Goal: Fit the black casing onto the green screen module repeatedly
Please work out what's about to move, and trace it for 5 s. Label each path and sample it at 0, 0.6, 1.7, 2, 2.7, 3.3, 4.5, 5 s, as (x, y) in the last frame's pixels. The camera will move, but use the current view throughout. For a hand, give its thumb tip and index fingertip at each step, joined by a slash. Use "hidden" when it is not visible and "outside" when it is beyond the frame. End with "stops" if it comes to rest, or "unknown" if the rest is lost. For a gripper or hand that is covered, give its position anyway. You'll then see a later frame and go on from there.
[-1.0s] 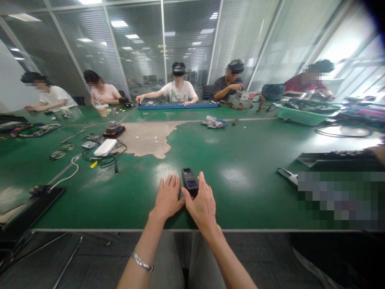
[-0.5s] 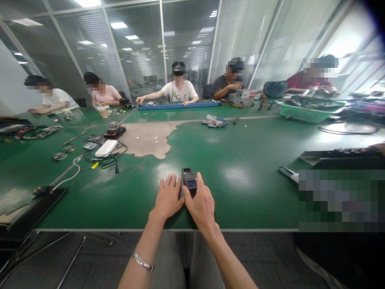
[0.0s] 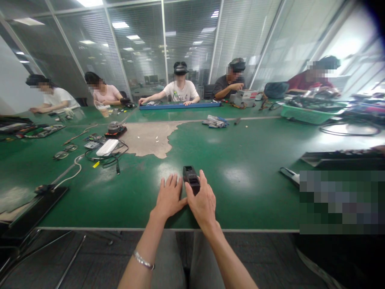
black plastic casing: (191, 179) (207, 178) (206, 179) (208, 175) (190, 176) (190, 181) stops
right hand: (188, 184)/(202, 170) (206, 182)/(219, 171) (204, 186)/(217, 174) (207, 182)/(221, 171) (187, 180)/(200, 167) (187, 188)/(199, 176) (186, 187)/(201, 174) (184, 188)/(200, 174)

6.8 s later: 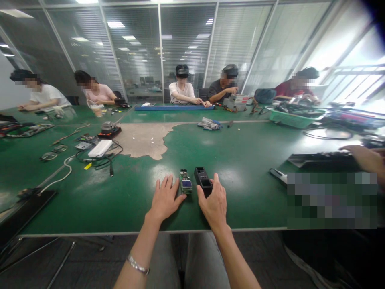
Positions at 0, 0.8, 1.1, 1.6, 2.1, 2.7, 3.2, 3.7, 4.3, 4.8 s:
black plastic casing: (203, 181) (200, 177) (190, 176) (184, 179) (184, 182) (185, 181) (185, 180) (185, 181) (187, 174) (207, 180)
right hand: (200, 186)/(217, 174) (200, 182)/(216, 172) (188, 179)/(204, 168) (182, 184)/(194, 170) (182, 189)/(194, 174) (181, 186)/(194, 173) (181, 188)/(197, 173) (182, 189)/(195, 175) (185, 180)/(201, 167) (204, 184)/(219, 174)

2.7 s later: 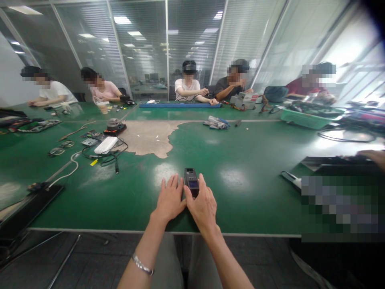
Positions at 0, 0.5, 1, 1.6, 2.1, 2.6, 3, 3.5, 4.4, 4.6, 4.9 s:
black plastic casing: (192, 181) (192, 181) (192, 181) (195, 175) (215, 181) (213, 182) (213, 182) (213, 182) (193, 178) stops
right hand: (188, 187)/(201, 174) (188, 188)/(205, 174) (189, 189)/(202, 175) (192, 181)/(209, 168) (212, 186)/(228, 176) (210, 188)/(227, 177) (207, 189)/(227, 177) (210, 189)/(227, 176) (192, 182)/(208, 169) (190, 181)/(206, 168) (190, 184)/(205, 169)

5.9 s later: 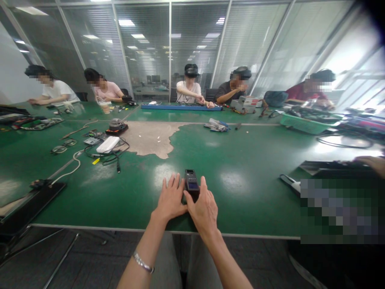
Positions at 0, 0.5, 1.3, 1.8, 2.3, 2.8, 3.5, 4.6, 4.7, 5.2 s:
black plastic casing: (192, 183) (191, 182) (192, 180) (211, 180) (209, 183) (209, 183) (192, 179) (191, 184) stops
right hand: (188, 191)/(203, 176) (185, 188)/(203, 173) (189, 183)/(204, 172) (210, 184)/(223, 175) (204, 189)/(222, 177) (208, 189)/(223, 178) (190, 183)/(206, 170) (187, 191)/(202, 176) stops

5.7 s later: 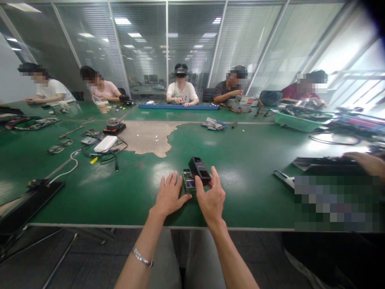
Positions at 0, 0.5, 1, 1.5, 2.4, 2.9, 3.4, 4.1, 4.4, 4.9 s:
black plastic casing: (200, 171) (204, 180) (204, 180) (204, 181) (190, 174) (189, 178) stops
left hand: (191, 196)/(183, 178) (190, 194)/(185, 179) (190, 194)/(183, 178) (189, 193)/(183, 178) (185, 197)/(179, 171) (185, 197)/(178, 170) (184, 197)/(179, 171) (184, 194)/(182, 177) stops
right hand: (198, 178)/(214, 167) (203, 185)/(214, 175) (202, 187)/(215, 176) (202, 188)/(215, 176) (188, 179)/(199, 166) (188, 185)/(199, 171) (187, 187)/(201, 174) (187, 186)/(197, 175) (186, 187)/(199, 174) (187, 188)/(197, 176)

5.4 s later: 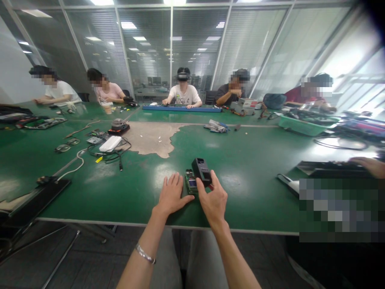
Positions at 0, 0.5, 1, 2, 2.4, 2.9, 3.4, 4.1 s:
black plastic casing: (202, 172) (211, 183) (212, 184) (197, 175) (192, 177) (192, 180) stops
right hand: (200, 180)/(213, 171) (209, 189)/(220, 181) (209, 189)/(226, 180) (197, 180)/(209, 169) (192, 181)/(202, 170) (191, 187)/(201, 174) (191, 188)/(201, 176) (190, 188)/(200, 177)

